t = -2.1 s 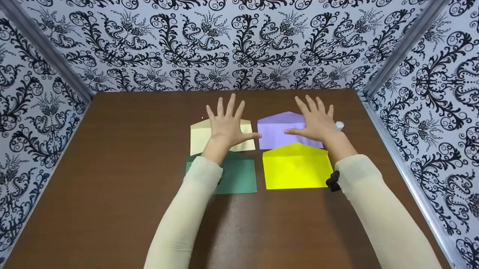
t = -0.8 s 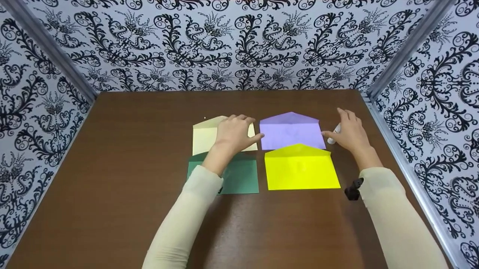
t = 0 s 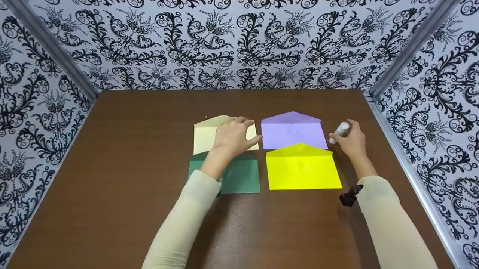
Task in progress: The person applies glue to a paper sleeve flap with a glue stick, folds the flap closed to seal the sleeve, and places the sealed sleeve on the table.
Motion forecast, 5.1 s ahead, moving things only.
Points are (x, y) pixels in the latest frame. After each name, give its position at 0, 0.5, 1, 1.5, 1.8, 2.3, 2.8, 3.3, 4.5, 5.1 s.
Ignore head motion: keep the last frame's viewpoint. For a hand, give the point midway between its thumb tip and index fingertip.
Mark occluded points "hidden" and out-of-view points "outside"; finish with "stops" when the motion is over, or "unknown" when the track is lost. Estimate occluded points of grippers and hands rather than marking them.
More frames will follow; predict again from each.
white glue stick: (339, 133) (339, 133) (338, 132) (332, 126) (323, 125) (309, 132) (299, 140) (290, 146) (277, 163) (275, 166)
small translucent glue stick cap: (344, 126) (345, 126) (344, 124) (337, 117) (327, 115) (312, 122) (300, 131) (288, 135) (261, 157) (259, 161)
left hand: (259, 131) (257, 134) (257, 135) (262, 136) (264, 136) (264, 139) (265, 144) (269, 147) (270, 160) (266, 164)
right hand: (342, 129) (340, 135) (340, 134) (331, 128) (321, 127) (307, 134) (298, 143) (288, 149) (275, 165) (276, 168)

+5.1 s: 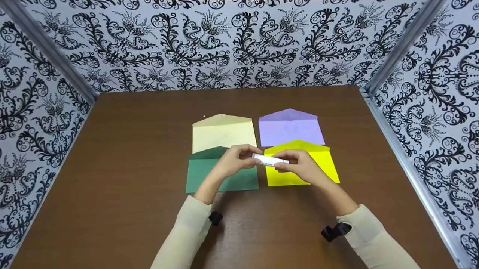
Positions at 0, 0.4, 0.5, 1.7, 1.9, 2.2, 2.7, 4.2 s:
white glue stick: (271, 161) (270, 164) (270, 164) (319, 143) (328, 139) (316, 143) (309, 147) (292, 149)
small translucent glue stick cap: (257, 157) (255, 160) (255, 160) (191, 146) (180, 143) (176, 147) (174, 161) hidden

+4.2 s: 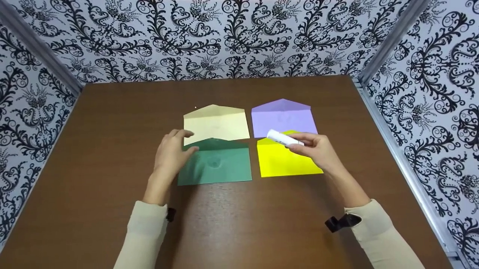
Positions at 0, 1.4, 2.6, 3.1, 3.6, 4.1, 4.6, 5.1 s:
white glue stick: (285, 140) (263, 146) (252, 146) stops
left hand: (197, 144) (247, 149) (250, 145) stops
right hand: (290, 144) (268, 150) (264, 150) stops

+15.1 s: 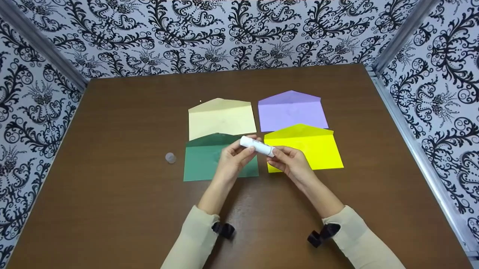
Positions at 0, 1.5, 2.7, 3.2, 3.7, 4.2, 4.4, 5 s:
white glue stick: (257, 146) (259, 148) (266, 140) (271, 122) (268, 104) (264, 103) (262, 104) (244, 106)
left hand: (257, 144) (258, 145) (256, 140) (225, 120) (208, 123) (214, 131) (216, 133) (217, 133)
right hand: (271, 152) (272, 152) (278, 142) (284, 123) (281, 104) (277, 100) (274, 99) (247, 101)

